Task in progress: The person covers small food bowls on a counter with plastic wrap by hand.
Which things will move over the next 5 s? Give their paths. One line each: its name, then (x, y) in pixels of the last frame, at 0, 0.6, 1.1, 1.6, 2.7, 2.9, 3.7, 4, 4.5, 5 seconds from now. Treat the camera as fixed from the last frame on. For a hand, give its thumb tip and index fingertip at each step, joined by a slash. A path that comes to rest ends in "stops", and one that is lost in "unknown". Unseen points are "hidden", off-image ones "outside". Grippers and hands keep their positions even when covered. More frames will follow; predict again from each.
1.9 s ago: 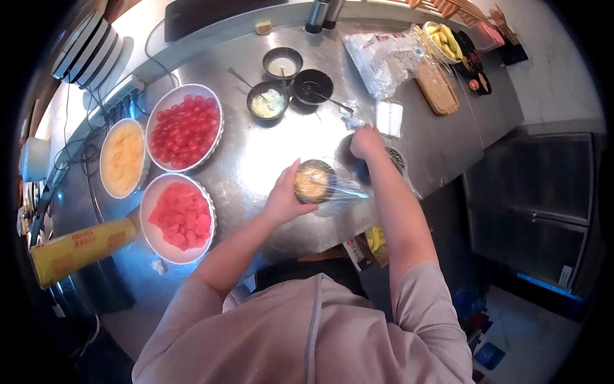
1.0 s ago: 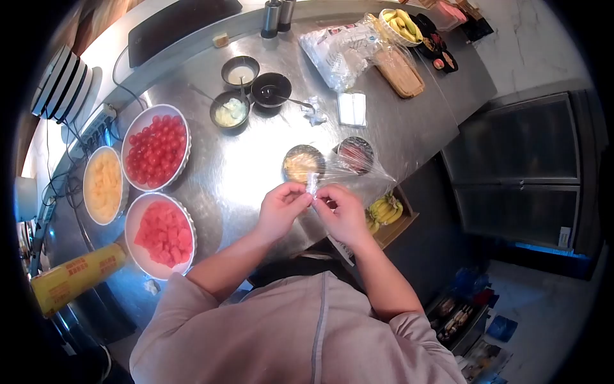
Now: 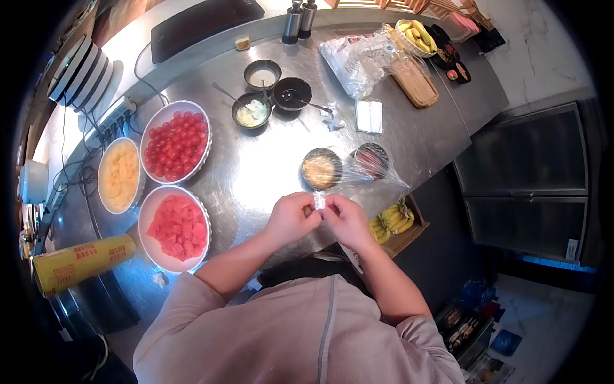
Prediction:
small black bowl of dark sauce with spoon: (292, 94) (292, 94) (294, 93) (293, 114) (259, 214) stops
clear plastic bowl cover: (319, 201) (307, 192) (198, 207) (189, 213) (270, 218) (278, 254) (269, 212) (270, 212) (264, 207) (265, 207)
left hand: (320, 211)/(314, 209) (253, 179)/(266, 164) (174, 229)/(184, 172) (176, 238)/(176, 179) (164, 231)/(186, 171) (126, 266)/(122, 228) (227, 185)/(240, 183) (236, 198)/(241, 192) (213, 186)/(225, 172) (224, 195)/(230, 183)
right hand: (326, 208)/(323, 205) (354, 174)/(345, 165) (296, 101)/(292, 107) (308, 125)/(306, 125) (404, 184)/(358, 202) (458, 194)/(398, 162) (315, 193)/(295, 195) (305, 189)/(293, 189) (312, 197)/(298, 176) (304, 197)/(302, 184)

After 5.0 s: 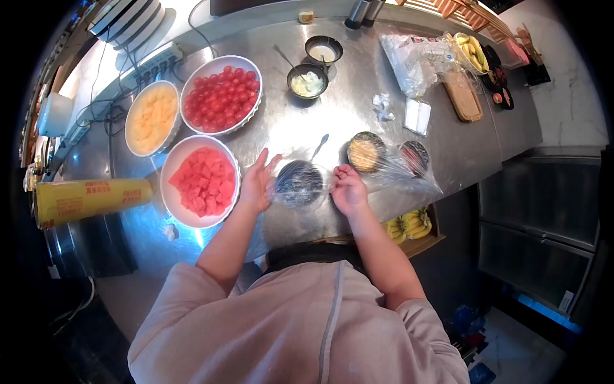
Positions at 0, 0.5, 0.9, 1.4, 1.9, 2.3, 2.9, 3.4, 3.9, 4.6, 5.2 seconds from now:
small black bowl of dark sauce with spoon: (299, 182) (297, 186) (297, 191) (293, 198) (298, 211) (303, 203) (300, 191) (310, 174) (339, 107) (363, 61) (366, 67)
clear plastic bowl cover: (300, 180) (299, 191) (298, 196) (295, 204) (296, 216) (304, 206) (303, 189) (313, 174) (339, 111) (362, 65) (368, 69)
left hand: (262, 158)/(269, 147) (275, 184)/(279, 176) (275, 189)/(280, 177) (270, 186)/(279, 177) (271, 207)/(278, 196) (274, 210)/(280, 192) (271, 191)/(269, 176) (275, 170)/(278, 163) (282, 162)/(280, 153) (289, 166)/(287, 157) (316, 161)/(313, 152)
right hand: (341, 178)/(342, 164) (326, 192)/(322, 181) (319, 202)/(314, 192) (319, 219)/(317, 210) (320, 228)/(307, 204) (320, 224)/(306, 176) (324, 196)/(324, 167) (305, 179)/(287, 160) (341, 124)/(327, 93) (362, 71)/(361, 49) (388, 94)/(387, 93)

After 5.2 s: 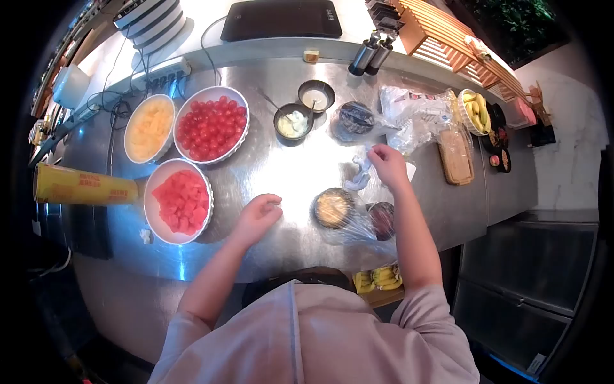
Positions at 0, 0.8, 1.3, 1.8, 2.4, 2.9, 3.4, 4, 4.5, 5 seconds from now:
small black bowl of pale cream with spoon: (293, 122) (293, 122) (293, 122) (293, 122) (293, 122) (293, 122) (293, 122) (293, 123) (274, 170) (262, 233)
clear plastic bowl cover: (367, 154) (295, 245) (287, 241) (274, 227) (261, 212) (286, 191) (255, 218) (296, 153) (281, 198) (265, 266)
left hand: (280, 210)/(280, 201) (298, 249)/(298, 236) (282, 242)/(279, 229) (272, 227)/(273, 224) (257, 221)/(250, 213) (256, 225)/(246, 225) (174, 214)/(186, 184) (277, 157)/(271, 129) (260, 201)/(256, 172) (234, 259)/(231, 226)
right hand: (368, 153)/(369, 151) (305, 251)/(304, 246) (296, 238)/(301, 225) (278, 229)/(276, 225) (267, 213)/(271, 203) (341, 156)/(313, 184) (360, 245)/(328, 196) (314, 144)/(315, 118) (298, 195)/(293, 165) (300, 266)/(292, 251)

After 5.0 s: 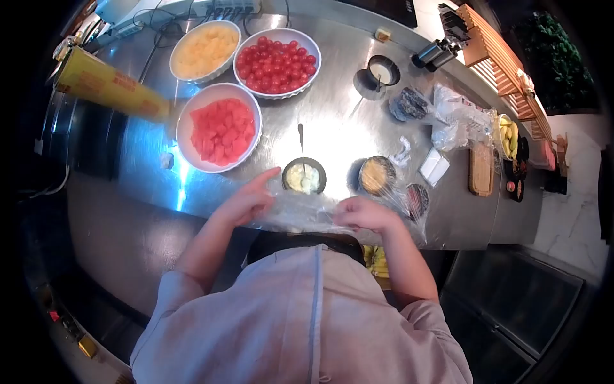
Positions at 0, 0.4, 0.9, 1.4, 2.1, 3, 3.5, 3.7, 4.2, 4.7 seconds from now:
small black bowl of pale cream with spoon: (303, 178) (303, 178) (303, 178) (304, 187) (306, 182) (326, 131) (333, 109) stops
small black bowl of white sauce with spoon: (383, 71) (383, 71) (383, 71) (383, 71) (383, 71) (381, 72) (334, 177) (309, 198) (307, 191) (307, 191)
clear plastic bowl cover: (302, 212) (322, 98) (302, 165) (304, 182) (304, 175) (326, 123) (333, 104) stops
left hand: (274, 197)/(274, 164) (219, 103)/(247, 80) (245, 147)/(263, 135) (266, 173)/(283, 168) (291, 180)/(293, 170) (329, 150)/(322, 103) (315, 164)/(310, 134) (286, 203)/(283, 178) (261, 211)/(256, 189) (283, 192)/(288, 171)
right hand: (338, 221)/(330, 205) (393, 116)/(367, 79) (336, 151)/(327, 138) (326, 165)/(318, 165) (312, 189)/(321, 153) (372, 81)/(394, 51) (337, 199)/(332, 147) (314, 215)/(297, 174) (386, 159)/(390, 153) (411, 138)/(411, 138)

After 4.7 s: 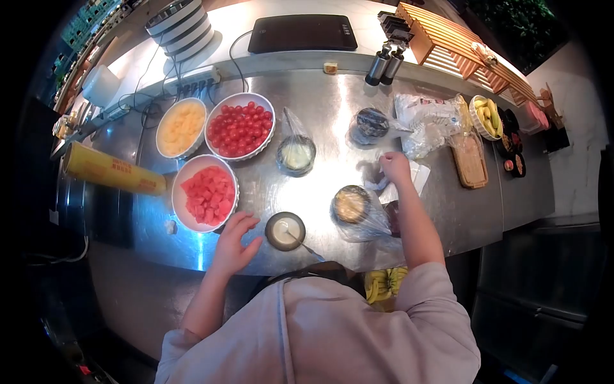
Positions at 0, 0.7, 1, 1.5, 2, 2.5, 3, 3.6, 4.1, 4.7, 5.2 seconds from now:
clear plastic bowl cover: (381, 167) (280, 232) (274, 240) (276, 237) (271, 228) (265, 228) (269, 223) (272, 233) (268, 222) (273, 237) (247, 244)
left hand: (259, 238)/(257, 220) (278, 243)/(280, 243) (269, 247)/(270, 241) (277, 248)/(272, 240) (280, 240)/(274, 231) (264, 237)/(257, 236) (270, 232)/(263, 228) (276, 238)/(268, 232) (264, 236)/(258, 233) (255, 237)/(253, 236) (174, 241)/(191, 195)
right hand: (381, 157)/(383, 157) (280, 227)/(266, 185) (140, 62)/outside (276, 235)/(278, 233) (281, 229)/(282, 220) (271, 231)/(269, 218) (276, 232)/(275, 215) (276, 231)/(277, 214) (271, 231)/(273, 215) (286, 238)/(284, 236) (340, 229)/(299, 187)

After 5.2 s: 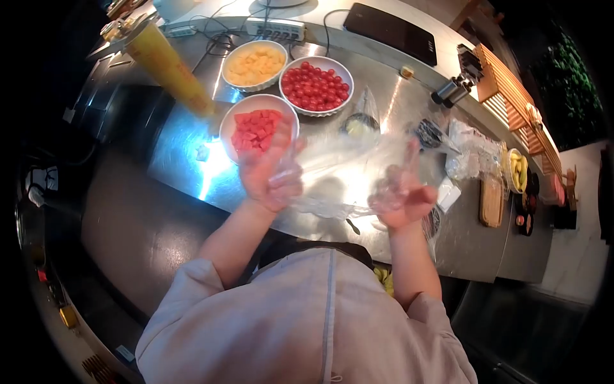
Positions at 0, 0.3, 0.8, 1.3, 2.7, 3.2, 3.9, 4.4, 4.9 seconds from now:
small black bowl of white sauce with spoon: (331, 198) (331, 198) (331, 198) (331, 198) (344, 175) (349, 171) stops
clear plastic bowl cover: (341, 178) (354, 163) (342, 222) (329, 189) (349, 180) (351, 175) stops
left hand: (250, 150)/(288, 112) (216, 146)/(255, 95) (303, 221)/(317, 198) (299, 182)/(305, 162) (339, 197)/(356, 158) (358, 238)/(375, 223) (342, 328)/(341, 324) (362, 369)/(363, 366) outside
right hand: (434, 189)/(416, 141) (460, 205)/(439, 140) (384, 228)/(376, 203) (356, 183)/(353, 168) (376, 268)/(382, 263) (313, 342)/(315, 340) (340, 349)/(346, 346) (302, 377)/(301, 376) outside

